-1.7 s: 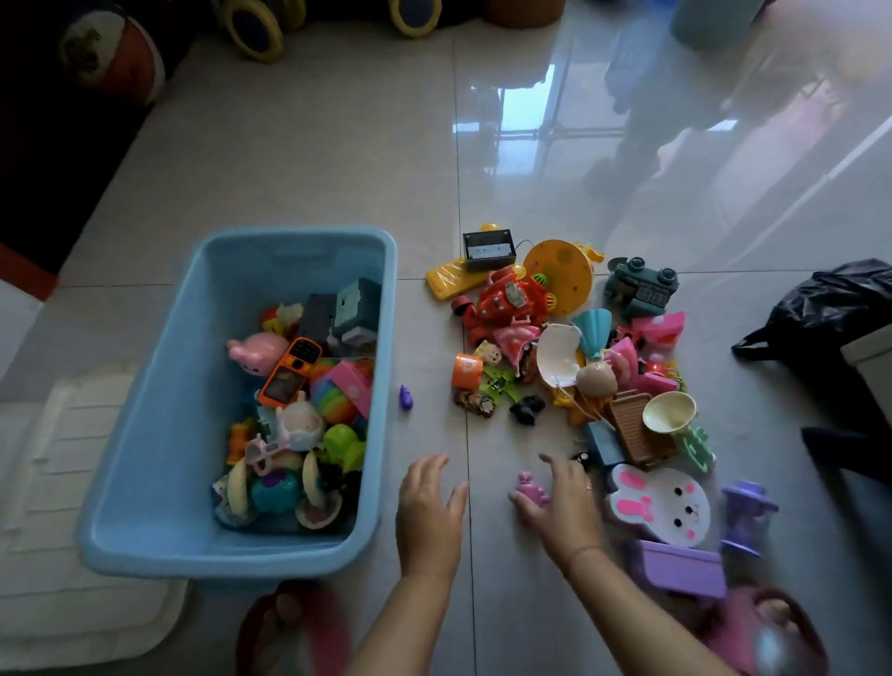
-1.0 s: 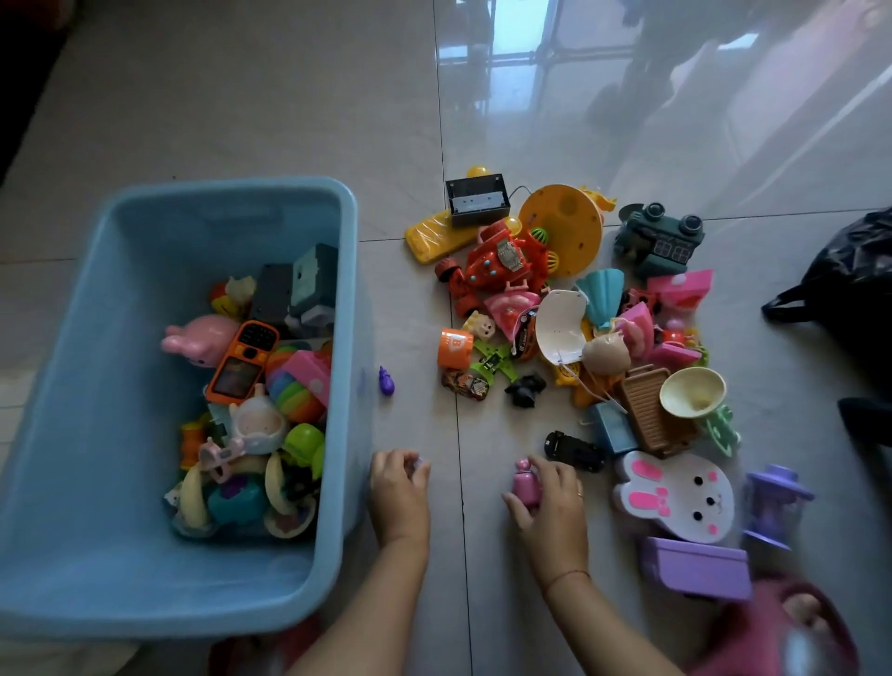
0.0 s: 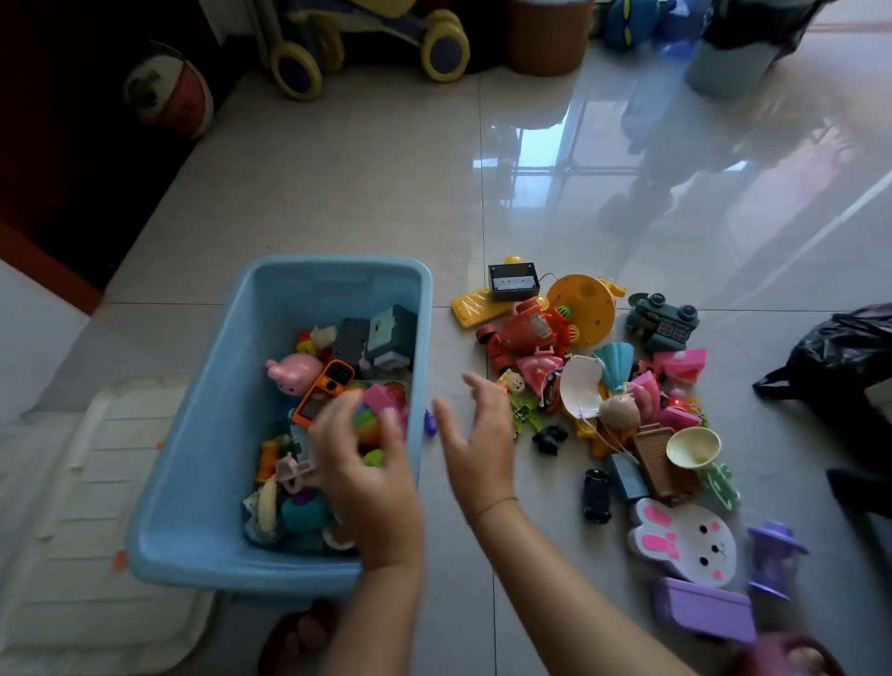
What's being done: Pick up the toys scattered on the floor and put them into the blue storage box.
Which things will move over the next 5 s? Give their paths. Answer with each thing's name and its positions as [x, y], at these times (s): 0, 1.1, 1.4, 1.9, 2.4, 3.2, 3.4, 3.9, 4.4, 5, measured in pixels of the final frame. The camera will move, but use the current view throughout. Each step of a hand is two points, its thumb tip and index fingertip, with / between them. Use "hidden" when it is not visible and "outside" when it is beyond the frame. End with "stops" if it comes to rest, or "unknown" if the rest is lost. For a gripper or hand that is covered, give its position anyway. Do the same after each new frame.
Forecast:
small purple toy eggplant: [429, 422] [441, 438] [474, 394] hidden hidden hidden hidden hidden hidden hidden
orange toy cup: hidden [496, 434] [526, 389] [397, 415] [254, 443] stops
brown patterned toy car: [505, 428] [505, 428] [505, 428] [506, 441] [507, 450] [500, 434] [419, 388] [356, 417] [297, 445] [297, 445]
black and white toy car: [596, 495] [596, 495] [596, 495] [596, 495] [590, 486] [579, 472] [513, 420] [303, 538] stops
small blue box: [627, 477] [627, 477] [627, 477] [627, 477] [627, 477] [627, 477] [627, 477] [629, 480] [631, 484] [616, 526]
brown and pink toy suitcase: [663, 461] [663, 461] [663, 461] [663, 461] [663, 461] [663, 461] [663, 461] [663, 461] [661, 464] [644, 477]
left hand: [384, 411]/[359, 396] [451, 443]/[445, 423] [485, 397]/[469, 373] [344, 356]/[311, 339] [527, 458]/[508, 420] [525, 440]/[507, 416] [453, 392]/[423, 371] [519, 390]/[490, 363] [647, 509]/[625, 450] [632, 553]/[615, 483]
right hand: [434, 398]/[458, 374] [481, 426]/[497, 389] [507, 373]/[542, 339] [463, 365]/[483, 343] [556, 485]/[588, 461] [570, 468]/[585, 438] [504, 422]/[521, 389] [581, 408]/[620, 383] [637, 494]/[689, 464] [623, 493]/[667, 455]

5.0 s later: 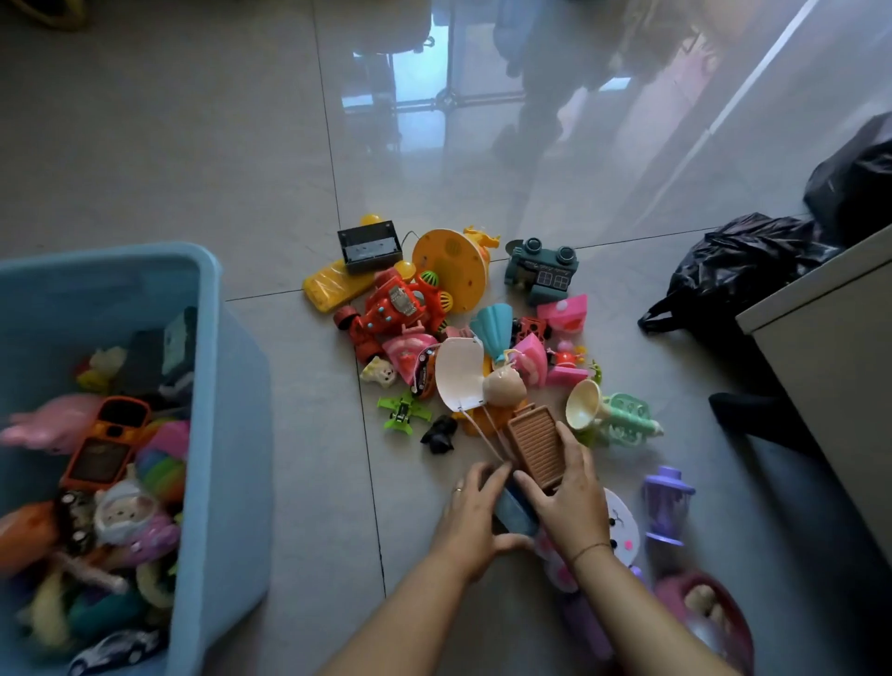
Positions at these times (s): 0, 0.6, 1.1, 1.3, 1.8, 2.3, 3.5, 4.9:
small blue box: [513, 507] [447, 484] outside outside hidden hidden hidden hidden
brown and pink toy suitcase: [538, 445] [515, 421] [138, 309] [104, 352] stops
white toy shell with fish picture: [460, 372] [460, 372] [460, 372] [460, 372] [460, 372] [459, 397] hidden [11, 544]
doll with teal skirt: [498, 355] [498, 355] [498, 355] [498, 355] [498, 355] [499, 367] [97, 577] [97, 577]
green plastic toy frame: [403, 411] [403, 411] [403, 411] [403, 411] [403, 411] [403, 411] [403, 411] [379, 402]
pink toy cake slice: [410, 355] [410, 355] [410, 355] [410, 355] [410, 355] [410, 355] [410, 355] [383, 353]
left hand: [530, 535]/[509, 459] [446, 514]/[432, 469] outside outside [403, 364]/[342, 316] [478, 419]/[426, 373] outside [381, 403]/[356, 377]
right hand: [515, 472]/[557, 420] [487, 461]/[538, 401] outside/[80, 273] [22, 368]/[124, 264] [454, 398]/[494, 356] [483, 411]/[501, 367] [101, 485]/[145, 401] [429, 414]/[470, 355]

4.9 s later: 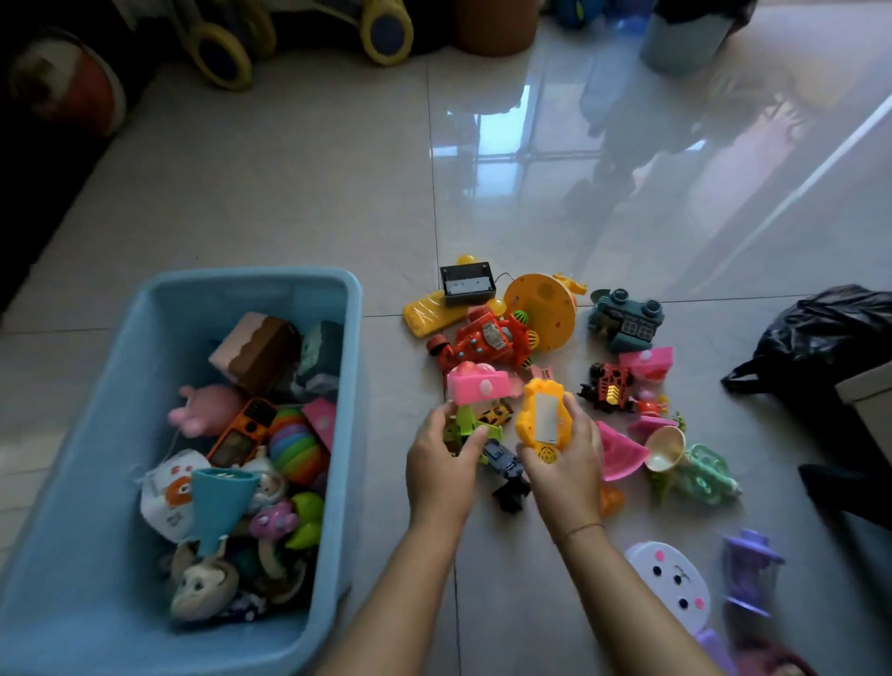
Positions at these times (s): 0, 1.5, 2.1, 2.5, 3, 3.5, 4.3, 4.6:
green plastic toy frame: [471, 425] [188, 448] stops
yellow toy phone: [544, 418] [285, 457] stops
pink toy cake slice: [481, 382] [367, 523] [373, 397] [287, 483] [191, 580] stops
small black toy figure: [511, 493] [510, 489] [450, 427] hidden hidden hidden hidden hidden
small white animal figure: [463, 406] [463, 406] [463, 406] [463, 406] [463, 406] [376, 412] [189, 426] [150, 470]
orange and black toy car: [499, 459] [499, 459] [499, 459] [499, 459] [499, 459] [513, 456] [299, 448] [214, 590]
left hand: [485, 424]/[462, 399] [392, 529]/[406, 500] [386, 410]/[339, 372] [102, 533]/[107, 515] [453, 402]/[443, 379] [469, 441]/[465, 411] [184, 446]/[148, 416] [286, 420]/[252, 387]
right hand: [522, 442]/[563, 393] [495, 491]/[513, 443] [421, 416]/[445, 379] [237, 560]/[266, 519] [483, 446]/[510, 411] [506, 467]/[513, 444] [244, 484]/[267, 444] [373, 453]/[401, 415]

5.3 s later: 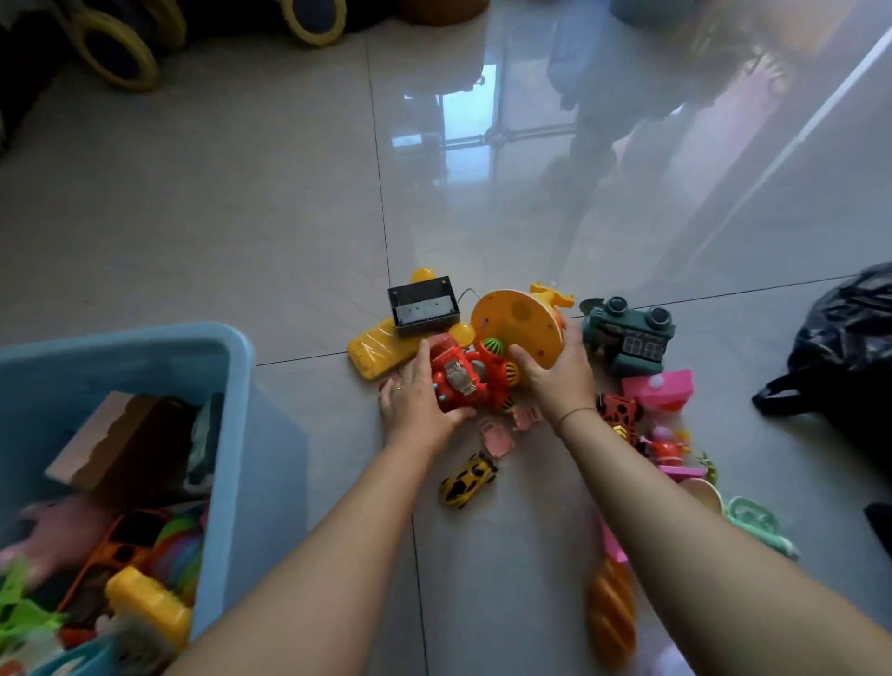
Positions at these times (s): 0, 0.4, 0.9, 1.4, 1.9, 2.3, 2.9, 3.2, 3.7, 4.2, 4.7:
red toy race car: [463, 375] [452, 388] [150, 432] hidden outside outside outside outside outside [66, 467] [32, 464]
yellow giraffe toy with round base: [519, 328] [556, 339] [605, 203] hidden outside outside outside outside outside stops
left hand: [476, 402]/[424, 337] [470, 412]/[412, 358] [233, 474]/[47, 343] unknown
right hand: [508, 343]/[553, 311] [553, 361]/[584, 331] [630, 249]/[718, 145] unknown

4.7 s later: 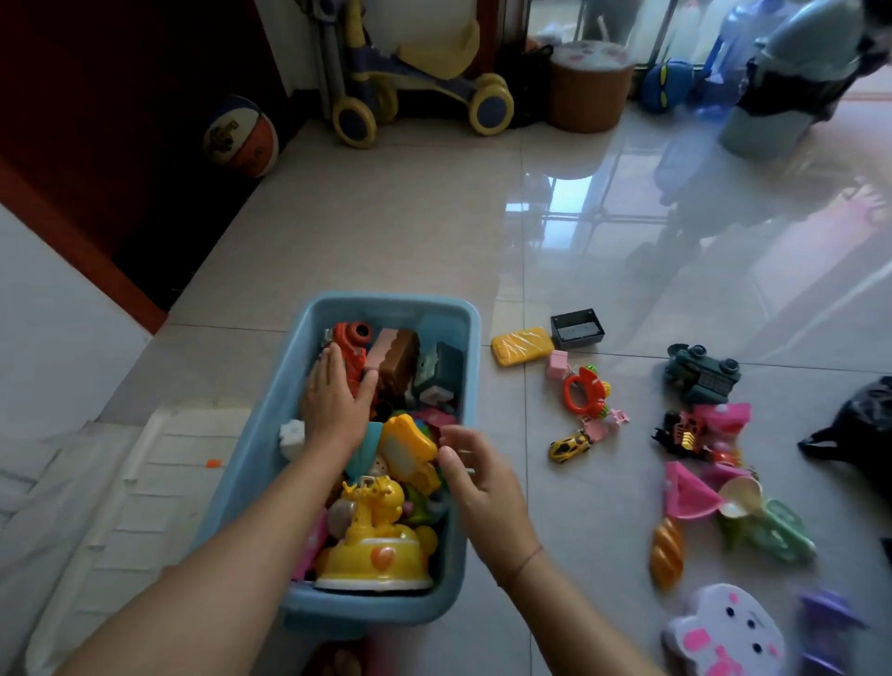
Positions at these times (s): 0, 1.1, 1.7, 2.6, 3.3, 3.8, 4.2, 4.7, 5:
yellow and black toy car: [570, 446] [582, 445] [251, 481] hidden hidden hidden hidden hidden hidden
pink toy cake slice: [689, 492] [660, 493] [370, 436] [271, 493] stops
red ring rattle: [585, 392] [585, 392] [585, 392] [588, 388] [559, 426] [385, 351] [393, 378] [403, 408] [403, 408]
tiny pink toy chair: [605, 424] [605, 424] [605, 424] [605, 424] [617, 476] [468, 380] [452, 383] [435, 387] [435, 387]
left hand: [371, 368]/[330, 341] [584, 455]/[572, 437] [262, 490]/[233, 480] [588, 393]/[578, 360] [562, 432]/[556, 422] [390, 376]/[377, 364] [448, 373]/[418, 342] [564, 337]/[531, 317] [519, 345]/[510, 323]
right hand: [440, 449]/[434, 431] [638, 492]/[672, 470] [331, 453]/[378, 385] [586, 414]/[628, 383] [611, 477]/[613, 473] [451, 380]/[459, 375] [514, 410]/[545, 366] [564, 381]/[585, 344] [532, 367]/[546, 336]

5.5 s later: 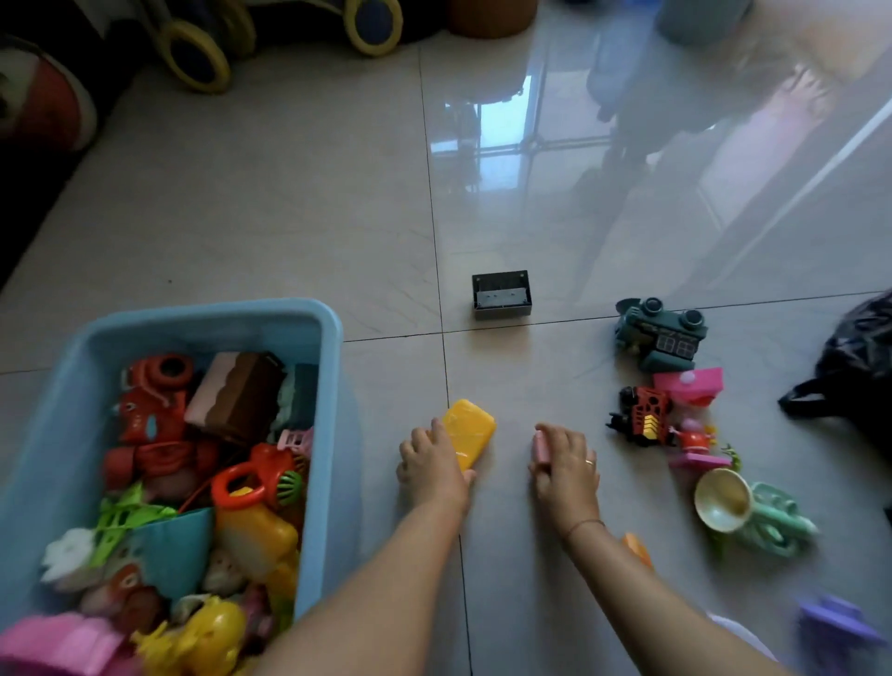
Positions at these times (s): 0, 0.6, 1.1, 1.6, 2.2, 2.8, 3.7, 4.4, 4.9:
flat yellow case: [464, 432] [123, 448] [87, 527] [87, 527] [87, 527] [87, 527] [87, 527] [87, 527] hidden
small pink cube: [541, 447] [263, 391] [186, 481] [186, 481] [186, 481] [186, 481] hidden hidden hidden
black plastic box: [500, 294] [500, 294] [500, 294] [510, 295] [495, 329] outside [122, 450] [69, 521] hidden
dark teal toy vehicle: [659, 333] [659, 333] [659, 333] [639, 325] [628, 349] [279, 352] [240, 382] [260, 407] [260, 407]
left hand: [471, 465]/[433, 417] [113, 518]/outside [420, 322]/[343, 270] [518, 311]/[492, 252] [506, 355]/[467, 309] [82, 430]/outside [150, 471]/[116, 422] [416, 447]/[366, 347] [667, 473]/[644, 405]
right hand: [537, 464]/[536, 429] [171, 450]/[192, 356] [526, 362]/[578, 311] [615, 344]/[649, 291] [614, 374]/[645, 335] [199, 442]/[295, 329] [150, 484]/[171, 403] [502, 481]/[546, 400] [698, 524]/[764, 477]

